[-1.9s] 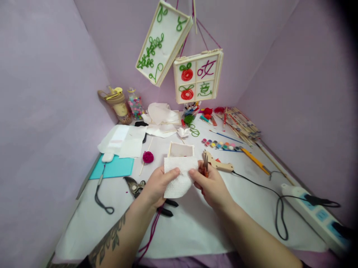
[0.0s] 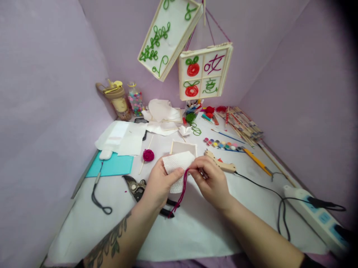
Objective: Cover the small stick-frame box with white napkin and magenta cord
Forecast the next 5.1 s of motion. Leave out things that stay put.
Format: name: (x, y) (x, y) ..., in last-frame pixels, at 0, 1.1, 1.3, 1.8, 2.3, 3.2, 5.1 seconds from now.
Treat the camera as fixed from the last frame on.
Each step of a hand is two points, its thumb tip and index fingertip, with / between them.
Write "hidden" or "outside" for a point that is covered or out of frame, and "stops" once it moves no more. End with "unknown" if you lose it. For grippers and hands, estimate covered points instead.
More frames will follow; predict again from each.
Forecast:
white paper napkin piece: (178, 167) (171, 162) (172, 163) (173, 163) (174, 163) (175, 167) (199, 191)
orange thread snips: (202, 174) (190, 174) (190, 174) (190, 175) (190, 174) (192, 176) hidden
magenta cord: (183, 188) (179, 181) (179, 181) (179, 182) (179, 182) (182, 186) (194, 166)
left hand: (186, 168)/(179, 156) (179, 169)/(165, 156) (180, 170)/(167, 157) (181, 171)/(169, 157) (181, 172)/(171, 159) (183, 175)/(170, 159) (192, 218)/(195, 213)
right hand: (191, 168)/(190, 171) (188, 178)/(191, 187) (189, 178)/(192, 187) (190, 178)/(192, 187) (190, 177)/(192, 186) (188, 180)/(187, 158) (199, 191)/(199, 191)

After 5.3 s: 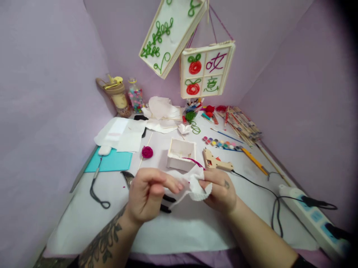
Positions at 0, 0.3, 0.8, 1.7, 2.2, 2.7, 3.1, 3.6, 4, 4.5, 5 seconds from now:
white paper napkin piece: (191, 185) (190, 184) (189, 185) (183, 182) (183, 178) (174, 171) (176, 172) (172, 167) (164, 161) (174, 172) (177, 174)
orange thread snips: hidden hidden hidden hidden hidden (211, 179) (211, 174) (201, 171) (200, 167) (196, 177) (195, 178)
magenta cord: (194, 162) (196, 162) (195, 163) (193, 161) (192, 159) (187, 174) (190, 172) (182, 167) (174, 166) (185, 178) (187, 182)
left hand: (171, 190)/(176, 183) (180, 184)/(187, 181) (181, 179)/(185, 181) (175, 178)/(180, 180) (172, 175)/(177, 179) (181, 163)/(184, 161) (187, 166)/(188, 159) (179, 156)/(183, 155) (166, 151)/(171, 150) (185, 166)/(189, 165) (186, 170)/(188, 166)
right hand: (198, 187)/(194, 188) (197, 186)/(193, 190) (194, 185)/(188, 186) (194, 180)/(186, 180) (195, 179)/(189, 176) (200, 175)/(201, 171) (199, 176)/(199, 157) (196, 173)/(201, 142) (201, 171)/(191, 158) (194, 176)/(197, 183) (194, 179)/(198, 188)

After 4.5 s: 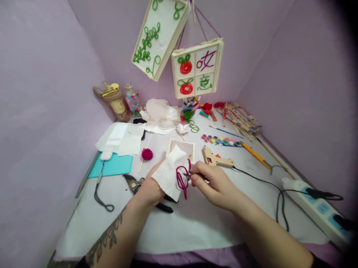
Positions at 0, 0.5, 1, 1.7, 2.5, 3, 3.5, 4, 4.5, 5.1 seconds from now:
white paper napkin piece: (170, 172) (174, 174) (179, 174) (188, 185) (184, 178) (180, 166) (183, 170) (183, 173) (184, 175) (185, 171)
orange thread snips: (193, 176) (194, 175) (197, 174) hidden hidden (189, 168) (208, 159) (205, 159) (201, 165) (216, 158)
magenta cord: (182, 177) (183, 182) (186, 180) hidden hidden (184, 174) (188, 180) (192, 185) (194, 189) (190, 185)
left hand: (180, 165)/(185, 164) (182, 169)/(185, 165) (189, 179)/(186, 167) (187, 188)/(182, 189) (182, 185)/(172, 148) (182, 166)/(183, 160) (184, 169)/(186, 170) (189, 171)/(184, 166) (189, 170)/(185, 164) (186, 168)/(179, 161)
right hand: (191, 175)/(194, 181) (190, 178)/(195, 186) (190, 176)/(191, 182) (180, 187)/(180, 189) (180, 182)/(181, 185) (188, 169)/(186, 169) (193, 166)/(197, 153) (189, 167)/(196, 168) (187, 176)/(191, 175) (203, 156)/(199, 161)

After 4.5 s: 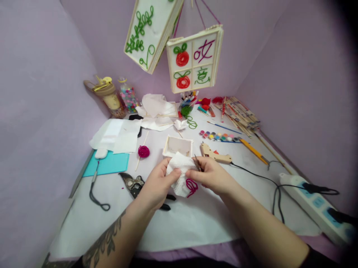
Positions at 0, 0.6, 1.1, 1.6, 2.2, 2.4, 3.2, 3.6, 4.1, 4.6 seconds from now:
white paper napkin piece: (181, 173) (181, 169) (168, 164) (92, 169) (170, 173) (170, 173) (176, 171) (201, 200) (184, 194) (197, 236)
orange thread snips: (197, 164) (214, 156) (210, 169) (189, 168) (202, 154) (207, 148) (288, 49) hidden (224, 187) (235, 186)
magenta cord: (191, 186) (187, 182) (177, 175) (168, 180) (184, 161) (191, 156) hidden hidden (156, 207) (162, 211)
small stick-frame box: (178, 147) (178, 147) (178, 147) (178, 147) (178, 147) (180, 151) (180, 168) (182, 158) (183, 149) (183, 149)
left hand: (185, 168)/(182, 162) (183, 167)/(176, 159) (173, 161)/(165, 153) (79, 165)/(98, 149) (168, 177)/(173, 152) (170, 178)/(175, 153) (176, 178)/(176, 147) (198, 192)/(197, 159) (183, 202)/(175, 179) (190, 243)/(180, 213)
right hand: (184, 174)/(187, 173) (200, 154)/(196, 159) (199, 167)/(192, 168) (191, 163)/(179, 161) (186, 159)/(182, 159) (191, 144)/(191, 145) unknown

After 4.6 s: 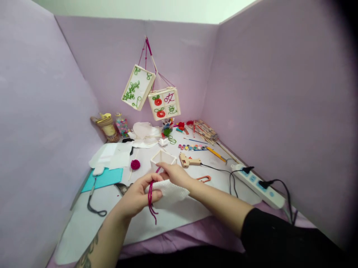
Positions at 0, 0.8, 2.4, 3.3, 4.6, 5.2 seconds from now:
white paper napkin piece: (169, 193) hidden (172, 168) (179, 171) (170, 166) (167, 165)
magenta cord: (151, 194) (160, 191) (174, 165) (170, 181) stops
thin blue paintbrush: (200, 147) (200, 147) (200, 147) (200, 147) (200, 147) (204, 141)
right hand: (162, 174)/(156, 163) (160, 164)/(162, 168) (177, 173)/(175, 175) (174, 170)/(173, 167) (205, 150)/(207, 150) (205, 143)/(203, 144)

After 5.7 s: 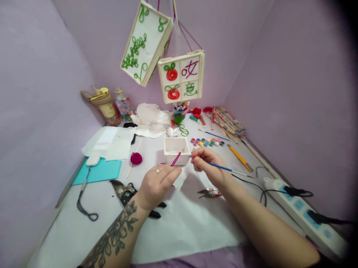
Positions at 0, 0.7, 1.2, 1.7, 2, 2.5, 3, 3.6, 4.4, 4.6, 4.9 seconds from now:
white paper napkin piece: (179, 179) (185, 173) (179, 171) (186, 168) (185, 173) (181, 173) (181, 176) stops
magenta cord: (176, 159) (180, 158) (182, 170) (189, 181) (191, 184) (184, 184) (185, 186) stops
thin blue paintbrush: (220, 167) (211, 165) (205, 163) (213, 160) (212, 161) (234, 149) (207, 153) stops
left hand: (173, 178)/(182, 172) (174, 186)/(183, 170) (192, 202)/(195, 188) (170, 182)/(171, 191) (181, 168)/(190, 180) (181, 168)/(183, 165) (187, 172)/(189, 167) stops
right hand: (193, 157)/(193, 158) (185, 166)/(183, 173) (182, 168)/(180, 175) (186, 165)/(184, 165) (185, 169)/(187, 175) (247, 147)/(211, 154) (196, 163)/(195, 165) stops

